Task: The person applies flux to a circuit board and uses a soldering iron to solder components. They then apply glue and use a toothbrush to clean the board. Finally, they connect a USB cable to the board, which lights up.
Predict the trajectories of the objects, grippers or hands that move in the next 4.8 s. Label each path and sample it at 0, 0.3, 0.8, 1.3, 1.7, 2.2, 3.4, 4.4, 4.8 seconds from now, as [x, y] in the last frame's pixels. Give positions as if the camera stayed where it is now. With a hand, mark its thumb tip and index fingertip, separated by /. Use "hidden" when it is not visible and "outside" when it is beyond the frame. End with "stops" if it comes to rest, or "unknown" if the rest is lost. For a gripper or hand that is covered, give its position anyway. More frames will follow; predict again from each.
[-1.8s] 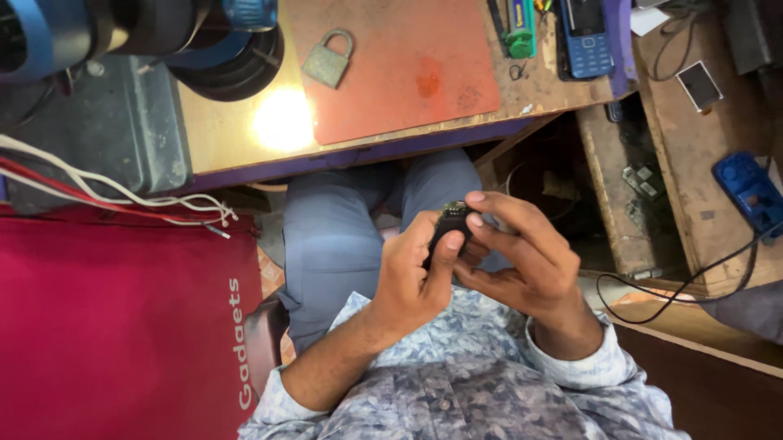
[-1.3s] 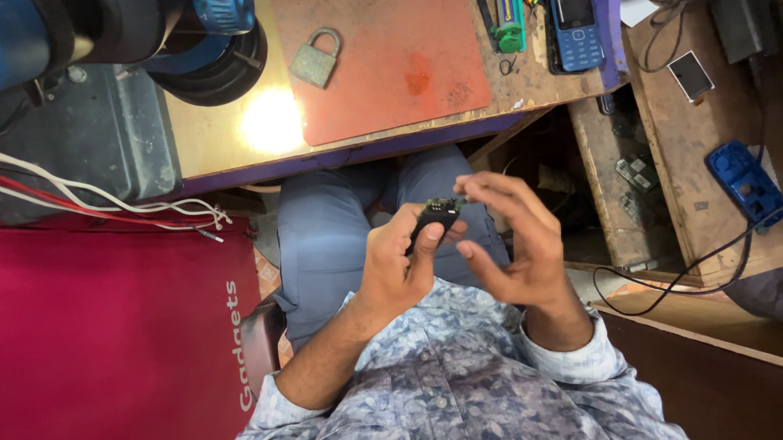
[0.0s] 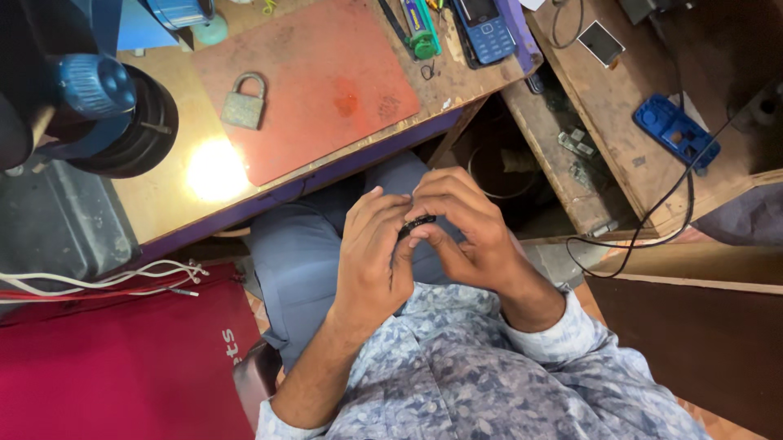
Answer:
phone circuit board with screen and black battery: [416, 225] [415, 222] [405, 228] [381, 226] [391, 227] [398, 226] [292, 258] [252, 376] [253, 364]
white USB cable: [80, 281] [80, 281] [80, 281] [80, 281] [80, 281] [80, 281] [80, 281] [222, 239] [233, 214]
left hand: [416, 232]/[414, 215] [418, 229]/[416, 217] [410, 232]/[407, 221] [384, 231]/[393, 213] [396, 235]/[405, 229] [403, 236]/[410, 232] [290, 267]/[298, 251] [247, 373]/[257, 360] [251, 362]/[254, 353]
right hand: [412, 226]/[414, 210] [413, 234]/[416, 200] [406, 229]/[406, 209] [408, 221]/[410, 190] [411, 217]/[419, 197] [431, 214]/[429, 194] [349, 243]/[339, 219] [276, 271]/[272, 274] [294, 256]/[305, 248]

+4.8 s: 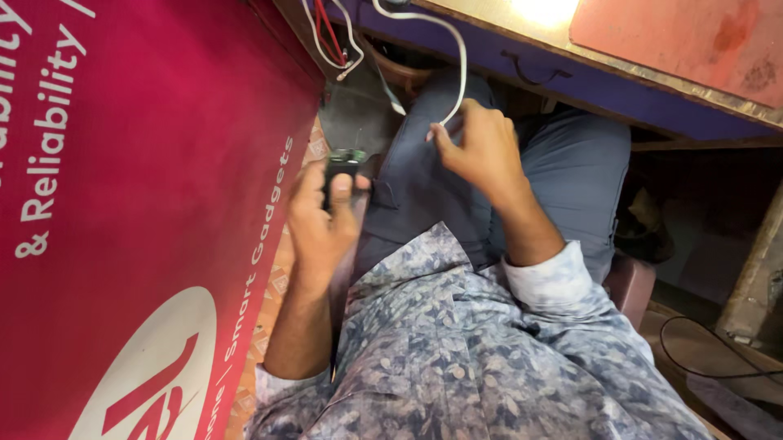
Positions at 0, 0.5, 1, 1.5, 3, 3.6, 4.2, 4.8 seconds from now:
phone circuit board with screen and black battery: [343, 176] [309, 181] [375, 187] [421, 197] [421, 189] [467, 228] [463, 223] [450, 210]
white USB cable: [458, 39] [376, 24] [431, 39] [518, 31] [510, 3] outside outside outside
left hand: [346, 173]/[350, 168] [313, 177]/[316, 175] [380, 187]/[386, 182] [423, 205]/[420, 199] [426, 194]/[439, 188] [447, 219]/[501, 218] [447, 204]/[492, 218] [426, 191]/[461, 202]
right hand: [436, 129]/[447, 132] [341, 66]/[344, 66] [446, 149]/[427, 153] [453, 156]/[456, 164] [527, 160]/[472, 136] [537, 145]/[510, 146] [551, 150]/[522, 151] [549, 157]/[530, 164]

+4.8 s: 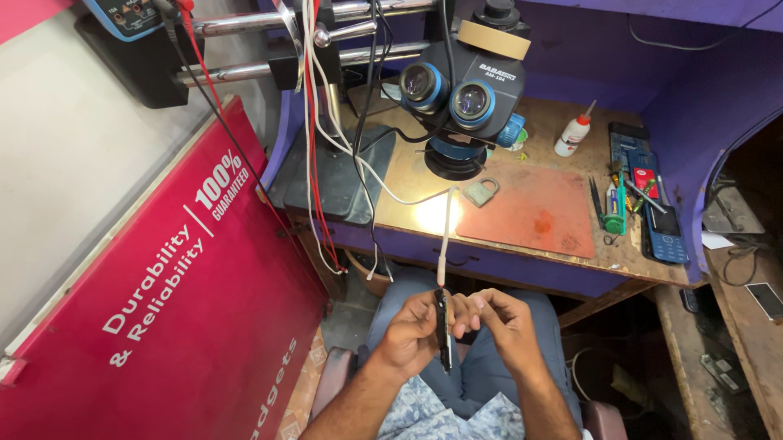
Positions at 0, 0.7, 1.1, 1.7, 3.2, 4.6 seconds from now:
phone circuit board with screen and black battery: [443, 328] [435, 332] [463, 329] [460, 317] [468, 318] [439, 314]
white USB cable: [434, 196] [428, 202] [457, 203] [461, 200] [467, 201] [439, 195]
left hand: [428, 314]/[446, 324] [419, 315]/[434, 332] [464, 322]/[475, 329] [467, 317]/[472, 318] [476, 317]/[477, 311] [423, 300]/[433, 308]
right hand: [480, 300]/[470, 309] [478, 319]/[470, 326] [507, 309]/[491, 292] [465, 337]/[488, 302] [458, 335]/[475, 304] [496, 278]/[517, 247]

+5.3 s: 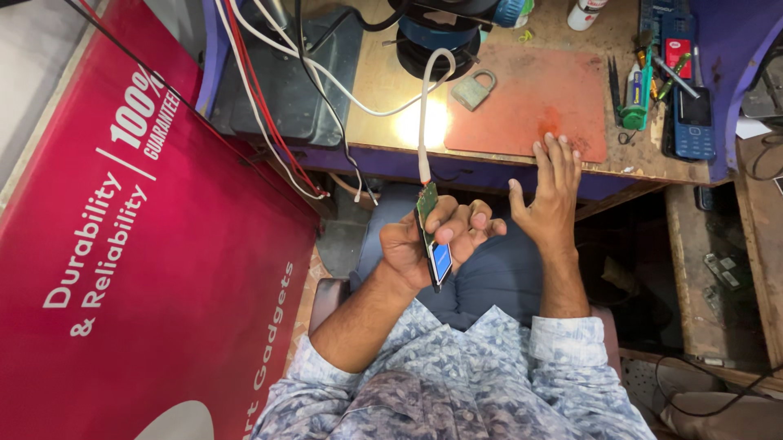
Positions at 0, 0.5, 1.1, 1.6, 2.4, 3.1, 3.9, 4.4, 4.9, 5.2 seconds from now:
phone circuit board with screen and black battery: [433, 237] [434, 234] [431, 234] [435, 233] [436, 242] [441, 241] [432, 233] [432, 229] [406, 230] [403, 232]
white USB cable: [428, 89] [428, 82] [426, 84] [433, 81] [435, 89] [433, 82] [424, 99] [426, 97] [413, 92] [408, 92]
left hand: [410, 227]/[423, 232] [412, 219]/[425, 228] [410, 219]/[420, 227] [413, 219]/[425, 226] [413, 227]/[426, 231] [421, 224]/[436, 222] [410, 218]/[426, 216] [410, 218]/[425, 211] [390, 216]/[393, 217] [385, 219]/[389, 222]
right hand: [513, 183]/[536, 144] [514, 180]/[539, 141] [516, 181]/[540, 143] [516, 181]/[541, 143] [510, 191]/[523, 169] [503, 223]/[505, 210] [489, 221]/[495, 210] [488, 217]/[492, 208] [454, 233]/[466, 221] [446, 237]/[458, 224]

